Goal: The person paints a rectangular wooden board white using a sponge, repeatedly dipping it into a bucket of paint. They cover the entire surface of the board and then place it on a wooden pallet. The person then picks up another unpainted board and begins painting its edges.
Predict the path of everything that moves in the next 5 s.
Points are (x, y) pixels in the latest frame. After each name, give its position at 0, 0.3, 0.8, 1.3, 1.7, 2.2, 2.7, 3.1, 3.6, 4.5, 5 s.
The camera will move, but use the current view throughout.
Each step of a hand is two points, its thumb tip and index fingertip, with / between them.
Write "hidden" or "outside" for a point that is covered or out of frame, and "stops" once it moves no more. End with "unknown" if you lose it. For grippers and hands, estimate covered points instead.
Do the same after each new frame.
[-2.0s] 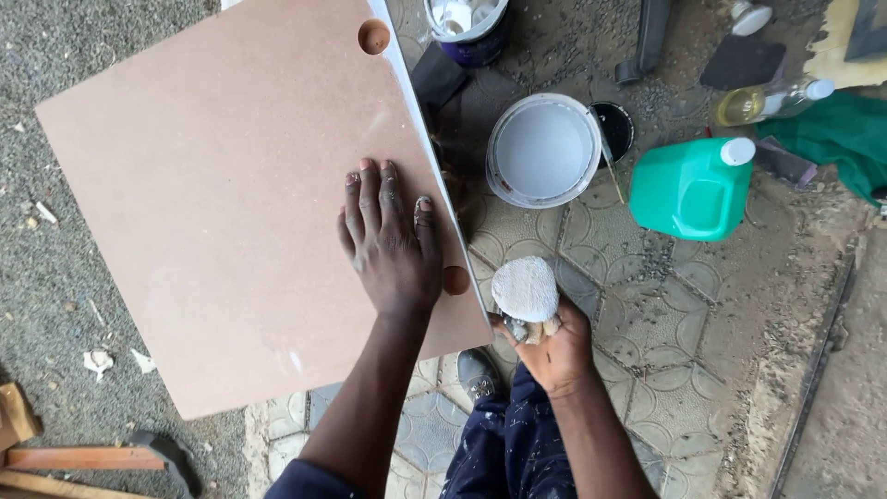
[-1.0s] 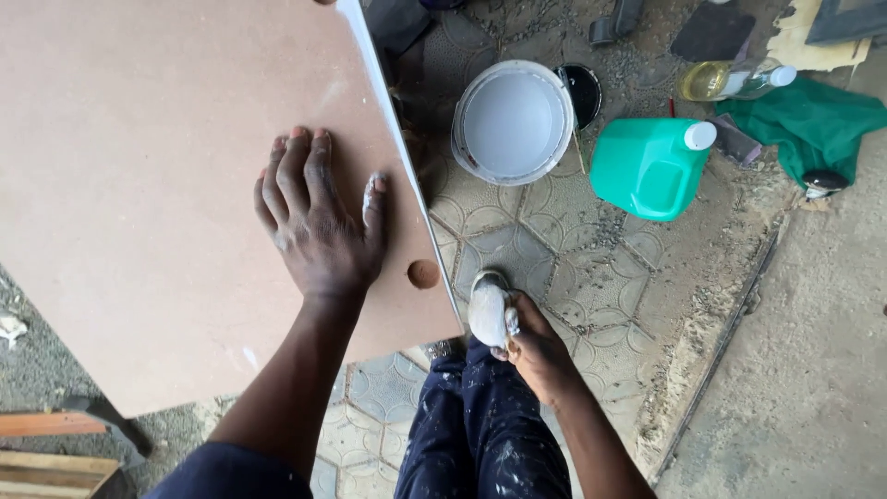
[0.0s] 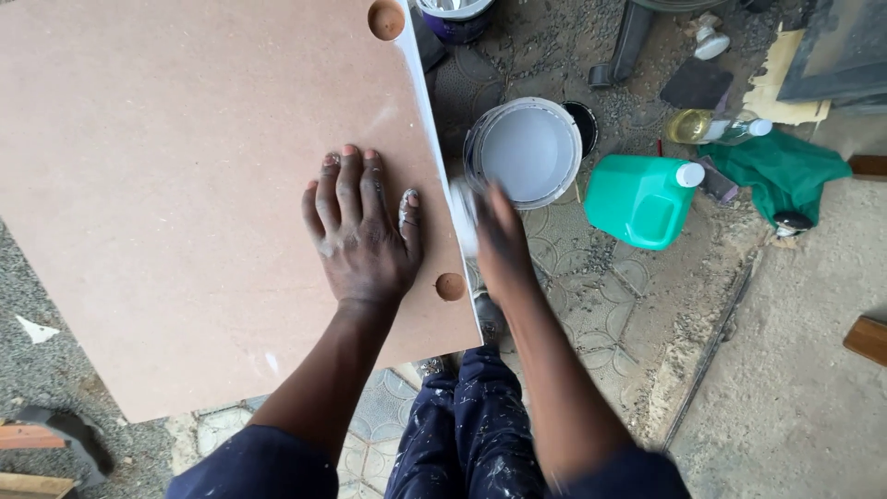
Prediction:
white paint-soaked sponge pad: (466, 218) (499, 326) outside (485, 248) (508, 317) outside (474, 312) (513, 331) (506, 363) outside (526, 159)
right hand: (473, 185)/(471, 180) (497, 289)/(485, 275) outside (452, 221)/(439, 221) (519, 315)/(505, 307) outside (482, 319)/(491, 317) (520, 333)/(522, 318) (508, 340)/(500, 320) outside (524, 161)/(534, 145)

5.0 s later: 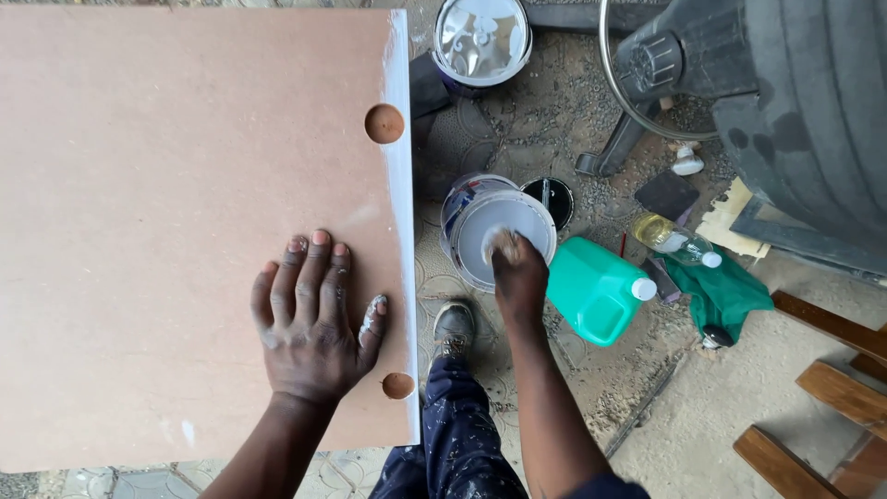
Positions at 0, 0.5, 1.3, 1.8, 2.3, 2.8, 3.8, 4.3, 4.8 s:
white paint-soaked sponge pad: (498, 245) (496, 218) (475, 251) (480, 248) (498, 262) (479, 266) (433, 437) (427, 209) (438, 422)
right hand: (495, 248)/(508, 233) (492, 221)/(499, 219) (486, 240)/(482, 244) (487, 233)/(488, 247) (511, 258)/(503, 262) (501, 266)/(493, 264) (444, 423)/(434, 410) (437, 215)/(435, 196) (447, 426)/(445, 398)

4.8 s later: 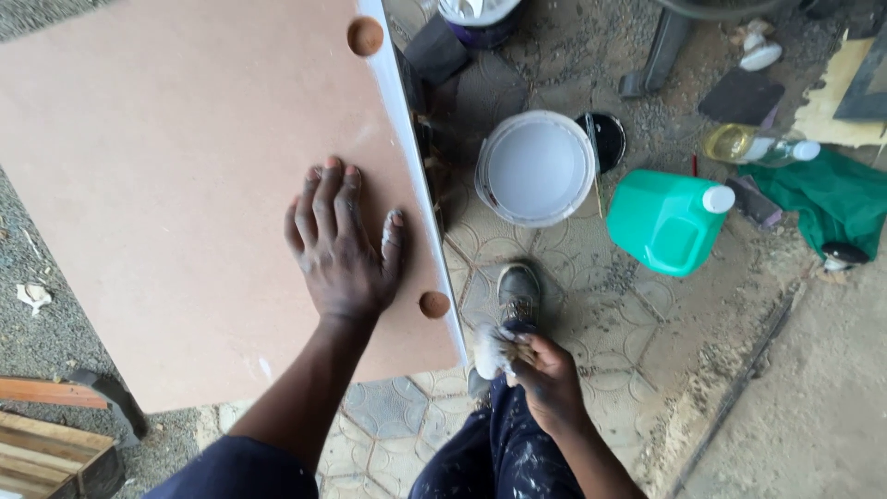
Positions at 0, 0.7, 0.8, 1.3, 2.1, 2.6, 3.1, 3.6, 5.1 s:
white paint-soaked sponge pad: (493, 352) outside outside (426, 64) (437, 11) (423, 50) (475, 292) (480, 326) (499, 303)
left hand: (396, 212)/(350, 168) (401, 205)/(346, 160) (402, 207)/(349, 161) (397, 206)/(346, 163) (400, 204)/(349, 164) (400, 205)/(350, 161) (399, 207)/(350, 165) (391, 217)/(342, 172) (378, 220)/(346, 170)
right hand: (501, 353)/(498, 329) outside outside (431, 32)/(444, 26) (459, 10)/outside (414, 37)/(401, 26) (452, 264)/(444, 264) (496, 316)/(478, 303) (509, 303)/(507, 276)

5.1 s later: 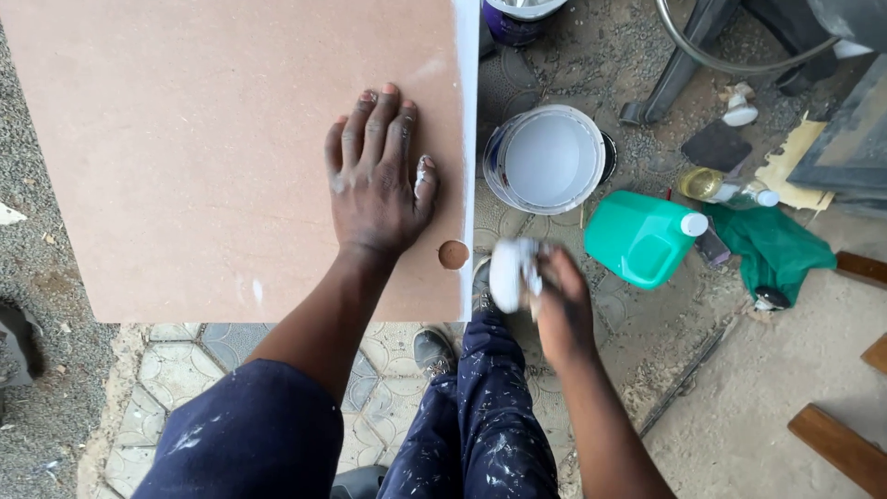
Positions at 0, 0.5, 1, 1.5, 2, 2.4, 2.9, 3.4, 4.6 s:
white paint-soaked sponge pad: (511, 273) (487, 367) (526, 260) (515, 210) (488, 160) outside (492, 148) (490, 253) outside
left hand: (429, 162)/(408, 105) (437, 157)/(413, 106) (436, 157)/(414, 106) (435, 156)/(411, 104) (438, 147)/(407, 94) (447, 144)/(412, 92) (449, 146)/(413, 96) stops
right hand: (524, 273)/(521, 250) (504, 357)/(498, 343) (541, 239)/(527, 250) (535, 202)/(525, 191) (503, 139)/(490, 141) outside (495, 128)/(491, 139) (497, 258)/(490, 245) outside

